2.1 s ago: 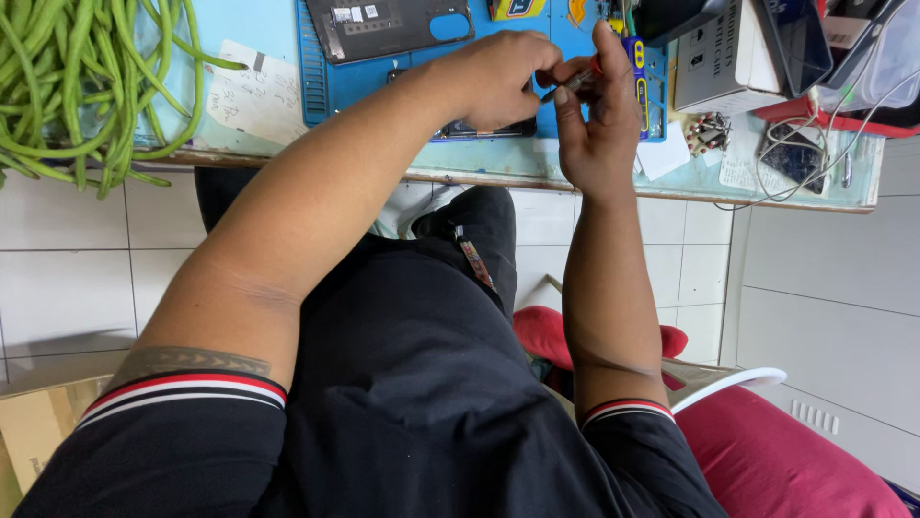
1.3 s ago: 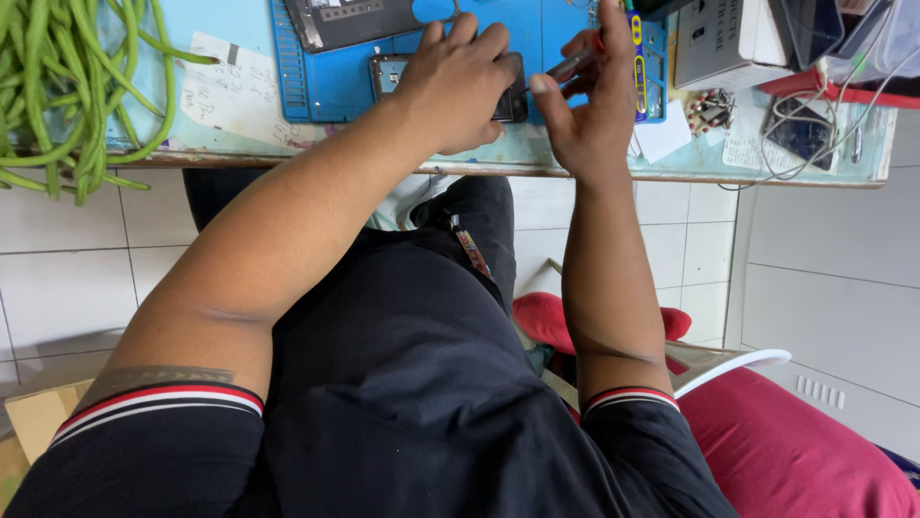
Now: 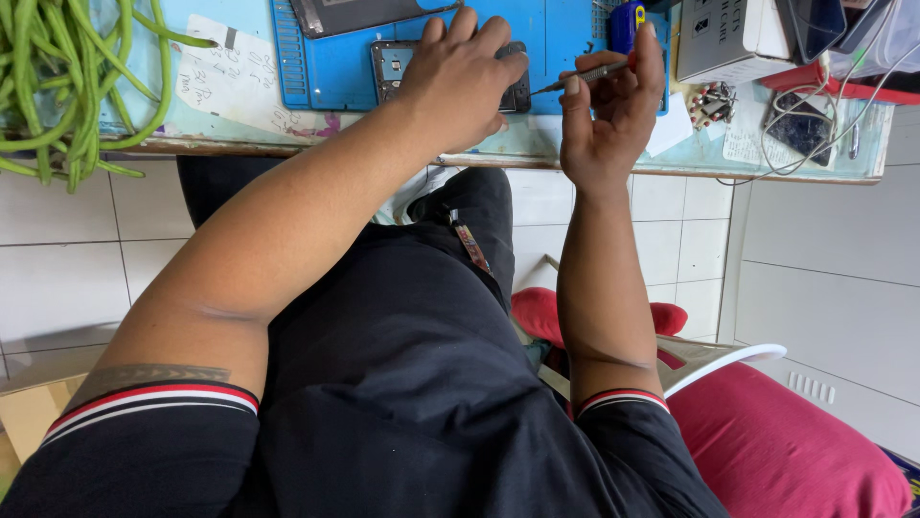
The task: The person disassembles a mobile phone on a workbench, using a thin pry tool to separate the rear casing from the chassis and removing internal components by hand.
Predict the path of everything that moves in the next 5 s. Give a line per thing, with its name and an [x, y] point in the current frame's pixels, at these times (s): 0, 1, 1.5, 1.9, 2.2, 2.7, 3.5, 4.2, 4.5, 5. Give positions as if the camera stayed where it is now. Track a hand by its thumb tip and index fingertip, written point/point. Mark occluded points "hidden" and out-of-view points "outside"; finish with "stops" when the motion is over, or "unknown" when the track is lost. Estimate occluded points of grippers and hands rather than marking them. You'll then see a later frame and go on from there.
thin screwdriver with red cap: [586, 76] [604, 108] [588, 110] [584, 108] [577, 105] [569, 93] [574, 85] stops
left hand: [495, 128]/[515, 70] [521, 75]/[522, 61] unknown
right hand: [574, 79]/[651, 32] [590, 107]/[665, 85] [574, 112]/[647, 80] [571, 110]/[643, 78] [565, 108]/[630, 75] [553, 88]/[584, 51] [542, 87]/[582, 38] [556, 89]/[598, 37] [558, 89]/[595, 40] [552, 81]/[596, 35]

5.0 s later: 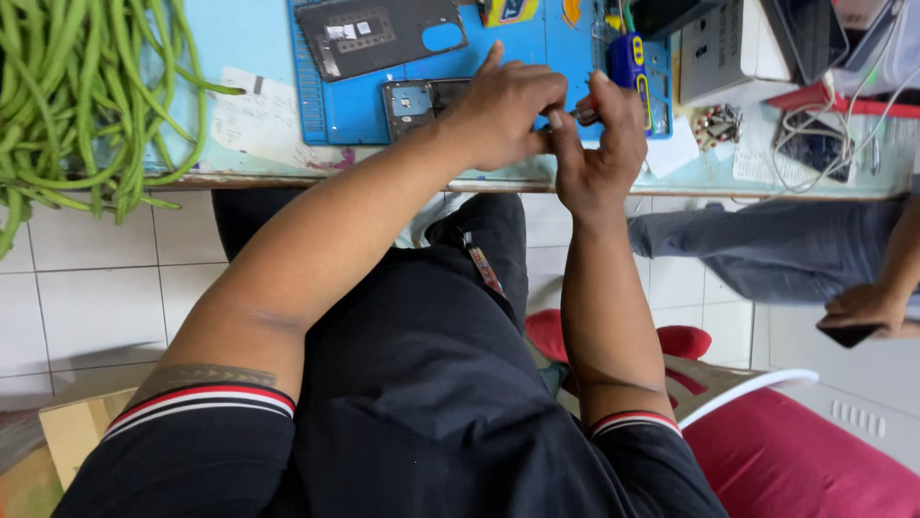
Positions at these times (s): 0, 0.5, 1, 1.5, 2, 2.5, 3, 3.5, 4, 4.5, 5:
thin screwdriver with red cap: [578, 112] [564, 115] [568, 123] [574, 124] [586, 125] [620, 149] [582, 130] [578, 133] [572, 131] stops
left hand: [554, 143]/[552, 118] [550, 142]/[557, 117] [548, 145]/[554, 121] [515, 143]/[530, 131] [521, 148]/[529, 135] [447, 76]/[451, 63] [378, 32]/[372, 39] [515, 81]/[518, 80] [521, 89]/[524, 77] [512, 78]/[529, 74] [537, 89]/[549, 73]
right hand: [557, 115]/[594, 74] [559, 117]/[590, 74] [557, 121]/[589, 81] [567, 126]/[614, 82] [580, 127]/[638, 89] [614, 144]/[669, 129] [585, 141]/[597, 161] [576, 141]/[590, 156] [574, 140]/[583, 156] stops

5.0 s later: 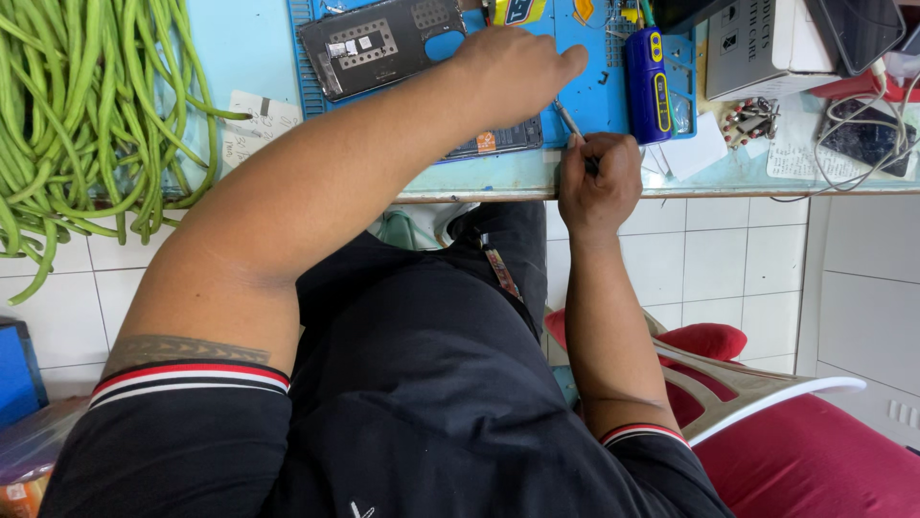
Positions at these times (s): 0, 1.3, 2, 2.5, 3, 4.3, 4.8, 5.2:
smartphone with its back removed: [482, 140] [482, 140] [482, 140] [482, 140] [482, 140] [482, 140] [462, 131] [466, 91]
thin screwdriver with red cap: [574, 129] [578, 134] [585, 135] [579, 138] [587, 137] [558, 139] [558, 142] [551, 152]
left hand: [540, 82]/[552, 65] [415, 29]/outside [533, 80]/[549, 68] [540, 75]/[557, 64] [534, 93]/[556, 72] [352, 72]/[363, 39] [407, 190]/[409, 111] [416, 131]/[401, 114]
right hand: [575, 137]/[585, 154] [577, 146]/[587, 164] [578, 142]/[590, 159] [574, 143]/[586, 160] [577, 141]/[590, 158] [578, 144]/[588, 162] [576, 148]/[588, 156] [494, 146]/[502, 93]

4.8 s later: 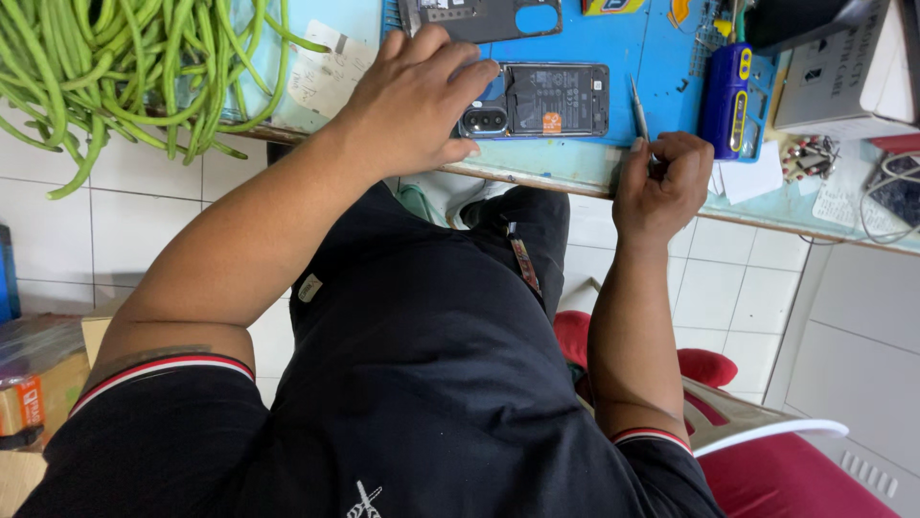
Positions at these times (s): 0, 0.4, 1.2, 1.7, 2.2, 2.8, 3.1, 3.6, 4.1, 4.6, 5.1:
smartphone with its back removed: [532, 101] [548, 58] [551, 63] [601, 59] [602, 79] [665, 57] [697, 71] [708, 91] [653, 99] [647, 88] [609, 103]
thin screwdriver with red cap: [643, 125] [643, 131] [646, 147] stops
left hand: [466, 149]/[492, 66] [497, 87]/[484, 66] outside/[448, 1] [445, 41]/[443, 40] [472, 68]/[466, 70] [506, 72]/[504, 75] [538, 72]/[534, 63] outside outside [664, 48]/[684, 29] [635, 36]/[634, 33]
right hand: [642, 140]/[655, 150] [567, 121]/[596, 64] [576, 123]/[568, 48] [620, 116]/[619, 54] [621, 132]/[628, 70] [716, 94]/[668, 83] [756, 114]/[671, 84] [767, 145]/[677, 96] [731, 155]/[647, 104] [708, 140]/[629, 92] [661, 141]/[602, 128]

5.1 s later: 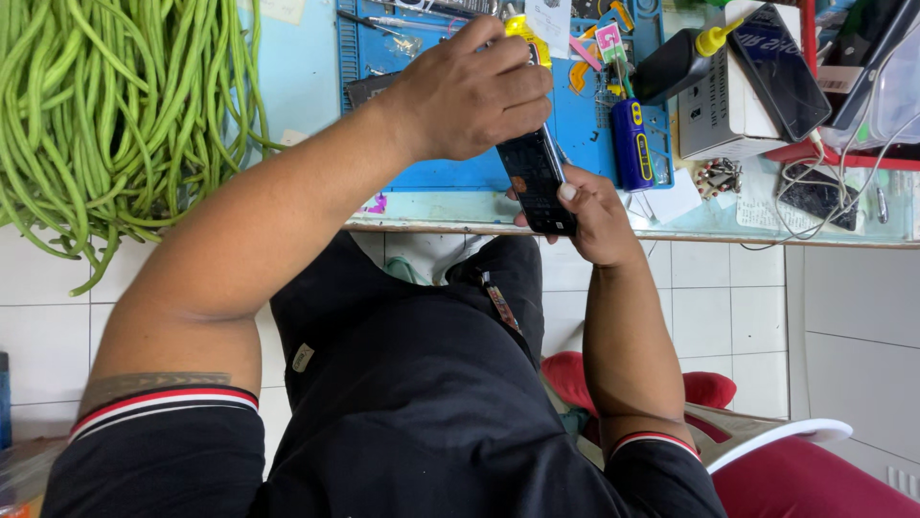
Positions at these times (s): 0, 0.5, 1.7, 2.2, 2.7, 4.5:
smartphone with its back removed: [532, 161] [533, 109] [457, 113] [474, 112] [485, 116] [500, 136]
right hand: [568, 181]/[527, 179] [567, 156]/[554, 115] [609, 153]/[613, 138] [482, 191]/[490, 177] [482, 194]/[497, 188] [509, 167]/[536, 174]

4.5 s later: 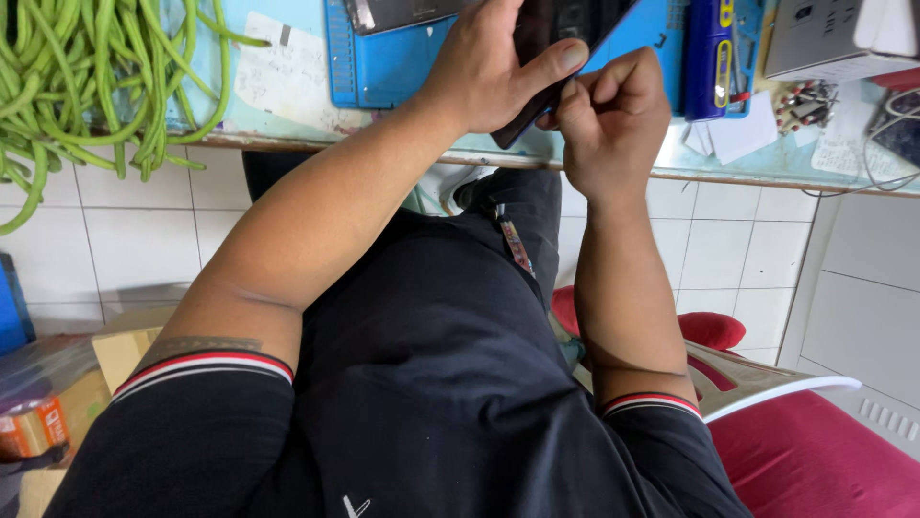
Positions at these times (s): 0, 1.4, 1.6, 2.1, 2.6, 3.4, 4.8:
smartphone with its back removed: [563, 36] [560, 11] [569, 1] [575, 1] [573, 3] [577, 20] [562, 8]
left hand: [577, 61]/outside [582, 74]/outside [569, 81]/outside [571, 94]/outside [571, 84]/outside [562, 114]/outside [560, 107]/outside
right hand: [569, 82]/[604, 94] [599, 22]/[632, 16] [609, 25]/[647, 12] outside/[671, 9] outside outside [605, 29]/outside

